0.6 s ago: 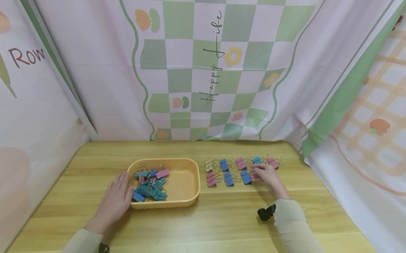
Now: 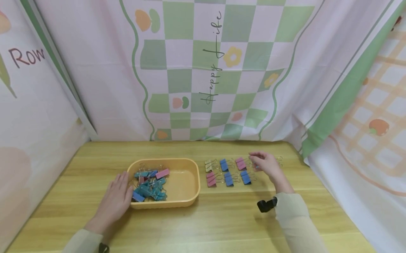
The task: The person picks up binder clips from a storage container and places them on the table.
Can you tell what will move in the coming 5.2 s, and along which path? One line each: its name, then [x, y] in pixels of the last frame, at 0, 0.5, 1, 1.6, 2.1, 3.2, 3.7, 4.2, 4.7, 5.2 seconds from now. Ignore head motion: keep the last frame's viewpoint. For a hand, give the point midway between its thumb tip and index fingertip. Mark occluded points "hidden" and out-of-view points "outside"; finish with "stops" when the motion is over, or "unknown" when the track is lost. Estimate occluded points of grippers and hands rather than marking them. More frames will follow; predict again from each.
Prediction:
teal binder clip: [145, 190] [145, 190] [145, 190] [145, 190] [145, 190] [143, 191] [144, 192] [150, 188] [169, 175] [190, 163]
right hand: [259, 155] [244, 143] [216, 145] [182, 165] [165, 183] [162, 196] [163, 190] [170, 185] [188, 171] [210, 159]

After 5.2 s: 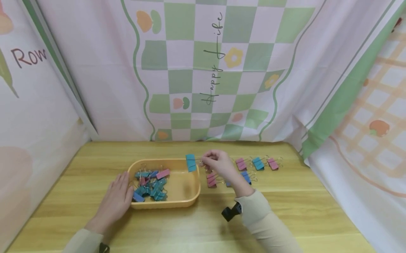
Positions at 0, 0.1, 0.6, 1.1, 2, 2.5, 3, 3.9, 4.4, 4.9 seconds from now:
teal binder clip: [191, 163] [195, 162] [215, 157] [236, 156] [260, 168] [262, 175] stops
right hand: [210, 159] [214, 158] [234, 152] [254, 152] [278, 162] [278, 169] [276, 169] [276, 152] [247, 141] [216, 144]

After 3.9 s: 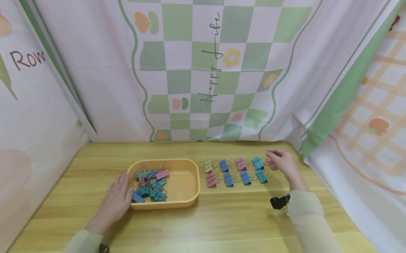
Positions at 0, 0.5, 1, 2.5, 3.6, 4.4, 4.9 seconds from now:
teal binder clip: [154, 193] [154, 193] [154, 193] [154, 193] [153, 192] [155, 189] [166, 183]
right hand: [275, 151] [246, 140] [214, 144] [165, 181] [163, 186] [167, 178] [177, 174]

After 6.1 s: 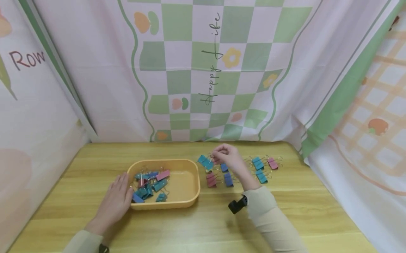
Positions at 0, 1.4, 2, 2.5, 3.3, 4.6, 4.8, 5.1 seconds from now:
teal binder clip: [206, 162] [273, 161] [276, 169] [278, 176] stops
right hand: [221, 152] [291, 155] [295, 164] [295, 169] [296, 156] [207, 152] [196, 161] [183, 171]

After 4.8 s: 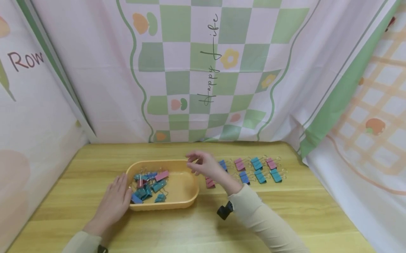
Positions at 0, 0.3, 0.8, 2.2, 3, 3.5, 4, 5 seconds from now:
teal binder clip: [160, 198] [160, 198] [160, 198] [160, 197] [172, 186] [191, 183] [210, 186] [213, 198]
right hand: [195, 161] [182, 171] [172, 188] [172, 195] [185, 181] [205, 176] [224, 180] [226, 192]

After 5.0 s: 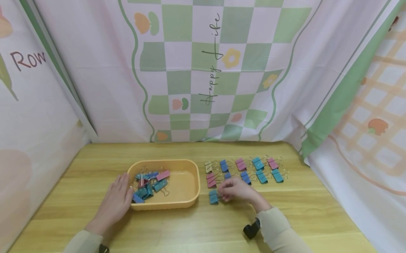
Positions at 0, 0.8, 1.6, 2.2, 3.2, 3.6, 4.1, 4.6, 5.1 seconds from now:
teal binder clip: [160, 186] [160, 186] [160, 186] [160, 186] [158, 187] [161, 189] [164, 187] [167, 184] [178, 178]
right hand: [227, 192] [229, 180] [202, 167] [182, 174] [171, 187] [172, 186] [178, 186] [184, 182] [195, 175]

